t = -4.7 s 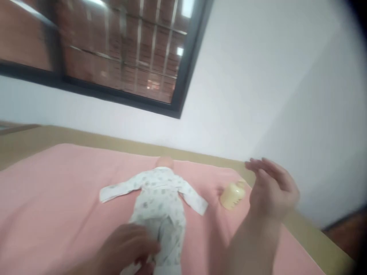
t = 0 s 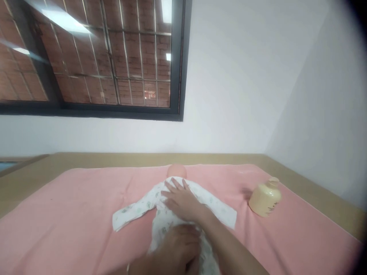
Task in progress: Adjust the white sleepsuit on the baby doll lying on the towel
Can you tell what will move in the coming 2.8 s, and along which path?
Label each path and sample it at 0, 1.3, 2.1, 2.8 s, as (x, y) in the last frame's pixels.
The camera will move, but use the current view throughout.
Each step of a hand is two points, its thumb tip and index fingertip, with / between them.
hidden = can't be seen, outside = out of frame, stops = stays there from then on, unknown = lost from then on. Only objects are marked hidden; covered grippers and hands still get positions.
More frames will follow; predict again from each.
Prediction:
left hand: (184, 230)/(186, 246) (198, 259)/(195, 267) (200, 260)/(197, 264) (200, 258)/(198, 264)
right hand: (168, 201)/(161, 194) (165, 204)/(159, 199) (168, 206)/(163, 197) (160, 209)/(157, 201)

